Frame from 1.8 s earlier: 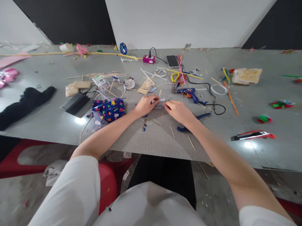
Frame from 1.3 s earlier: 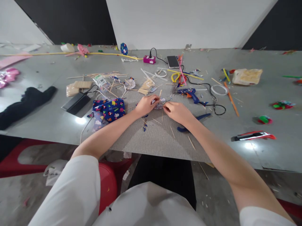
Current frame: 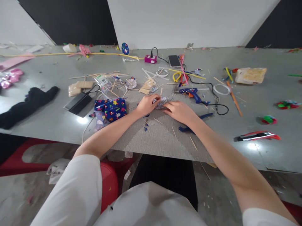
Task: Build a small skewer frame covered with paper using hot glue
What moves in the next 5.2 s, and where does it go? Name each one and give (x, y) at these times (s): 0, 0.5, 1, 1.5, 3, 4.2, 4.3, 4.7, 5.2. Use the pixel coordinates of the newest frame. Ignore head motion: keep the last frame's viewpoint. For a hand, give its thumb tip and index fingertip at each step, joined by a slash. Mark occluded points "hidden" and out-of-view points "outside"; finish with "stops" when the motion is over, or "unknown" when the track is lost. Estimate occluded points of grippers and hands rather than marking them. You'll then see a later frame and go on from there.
blue hot glue gun: (191, 93) (191, 93) (189, 92) (192, 86) (174, 92) stops
right hand: (164, 111)/(163, 108) (169, 104)/(167, 102) (187, 97)/(199, 93) (191, 92)/(197, 89) (177, 98)/(176, 92) stops

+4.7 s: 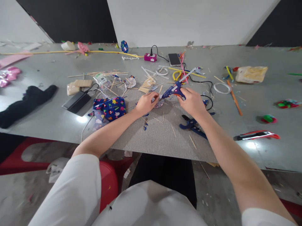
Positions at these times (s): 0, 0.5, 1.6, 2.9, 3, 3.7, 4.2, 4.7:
small skewer frame with patterned paper: (159, 102) (159, 101) (158, 100) (158, 95) stops
blue hot glue gun: (174, 90) (175, 90) (176, 90) (184, 93) (184, 93) (187, 92) stops
left hand: (158, 98)/(159, 99) (157, 98)/(159, 99) (157, 97)/(158, 97) (154, 94)/(155, 93) (155, 95)/(156, 94) stops
right hand: (178, 97)/(176, 90) (179, 96)/(177, 91) (182, 96)/(180, 92) (183, 94)/(190, 90) (181, 95)/(186, 90) (171, 101)/(169, 100) stops

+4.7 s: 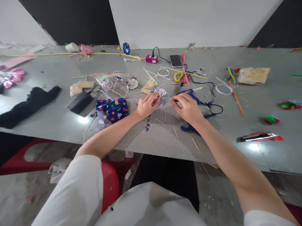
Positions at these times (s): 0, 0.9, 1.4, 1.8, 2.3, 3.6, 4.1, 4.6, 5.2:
small skewer frame with patterned paper: (161, 96) (161, 96) (164, 99) (166, 100) (166, 101) (165, 100) stops
left hand: (159, 98)/(159, 96) (159, 98)/(159, 96) (162, 102)/(162, 99) (163, 104)/(164, 102) (163, 105)/(164, 102) (163, 103)/(163, 100) stops
right hand: (173, 102)/(170, 102) (173, 102)/(170, 102) (167, 105)/(168, 101) (167, 106)/(168, 105) (166, 105)/(168, 106) (167, 104)/(169, 106) (167, 103)/(170, 106) (170, 102)/(170, 106) (171, 101)/(172, 105)

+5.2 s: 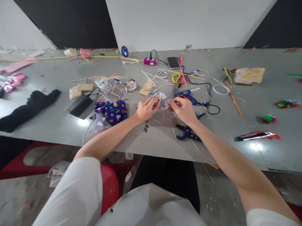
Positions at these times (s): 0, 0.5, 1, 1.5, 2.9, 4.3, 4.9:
dark blue cutting pliers: (188, 132) (188, 132) (188, 132) (192, 129) (177, 97) (175, 99) (174, 98)
left hand: (159, 102)/(160, 100) (157, 100)/(158, 99) (157, 99)/(157, 99) (157, 98)/(157, 98) (155, 94)/(153, 96) stops
right hand: (168, 102)/(170, 106) (180, 94)/(180, 99) (189, 119)/(186, 111) (197, 136)/(197, 125) (177, 104)/(181, 96) (175, 104)/(181, 103) (175, 104)/(183, 101)

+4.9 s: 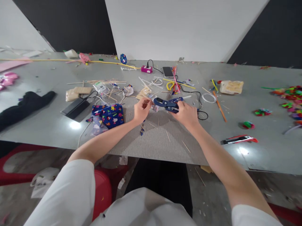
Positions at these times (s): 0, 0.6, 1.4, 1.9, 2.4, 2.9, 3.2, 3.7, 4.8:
small skewer frame with patterned paper: (153, 104) (154, 104) (154, 103) (156, 103) (161, 109) (161, 109) (160, 109) (161, 110) (166, 107)
dark blue cutting pliers: (168, 104) (169, 105) (171, 112) (166, 119) stops
left hand: (152, 101)/(151, 103) (152, 101)/(151, 103) (151, 100)/(150, 102) (153, 105)/(153, 105) (159, 117)/(161, 116) (159, 117)/(161, 116) (159, 117)/(160, 116) (160, 118)/(161, 116) (164, 116)/(165, 116)
right hand: (169, 110)/(176, 106) (168, 111)/(176, 102) (170, 118)/(174, 105) (163, 120)/(165, 111) (164, 112)/(166, 113) (165, 114)/(165, 111) (166, 113)/(167, 114) (166, 112)/(166, 113) (170, 113)/(169, 110)

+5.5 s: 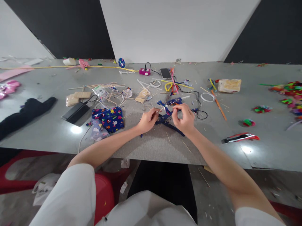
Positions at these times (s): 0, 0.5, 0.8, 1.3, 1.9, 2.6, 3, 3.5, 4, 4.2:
small skewer frame with patterned paper: (165, 109) (165, 110) (164, 110) (159, 104) (162, 107) (159, 103) stops
blue hot glue gun: (176, 101) (176, 101) (176, 101) (176, 101) (175, 101) (185, 91) (182, 95) (178, 97) stops
left hand: (158, 113)/(160, 113) (158, 115)/(161, 114) (157, 115)/(160, 113) (154, 110)/(156, 109) (155, 112)/(157, 111) (153, 109)/(155, 108) stops
right hand: (174, 112)/(172, 110) (169, 110)/(170, 112) (168, 111)/(169, 113) (173, 108)/(172, 111) (179, 103)/(182, 103) (187, 96)/(187, 98) (178, 102)/(185, 97) (178, 104)/(181, 97) stops

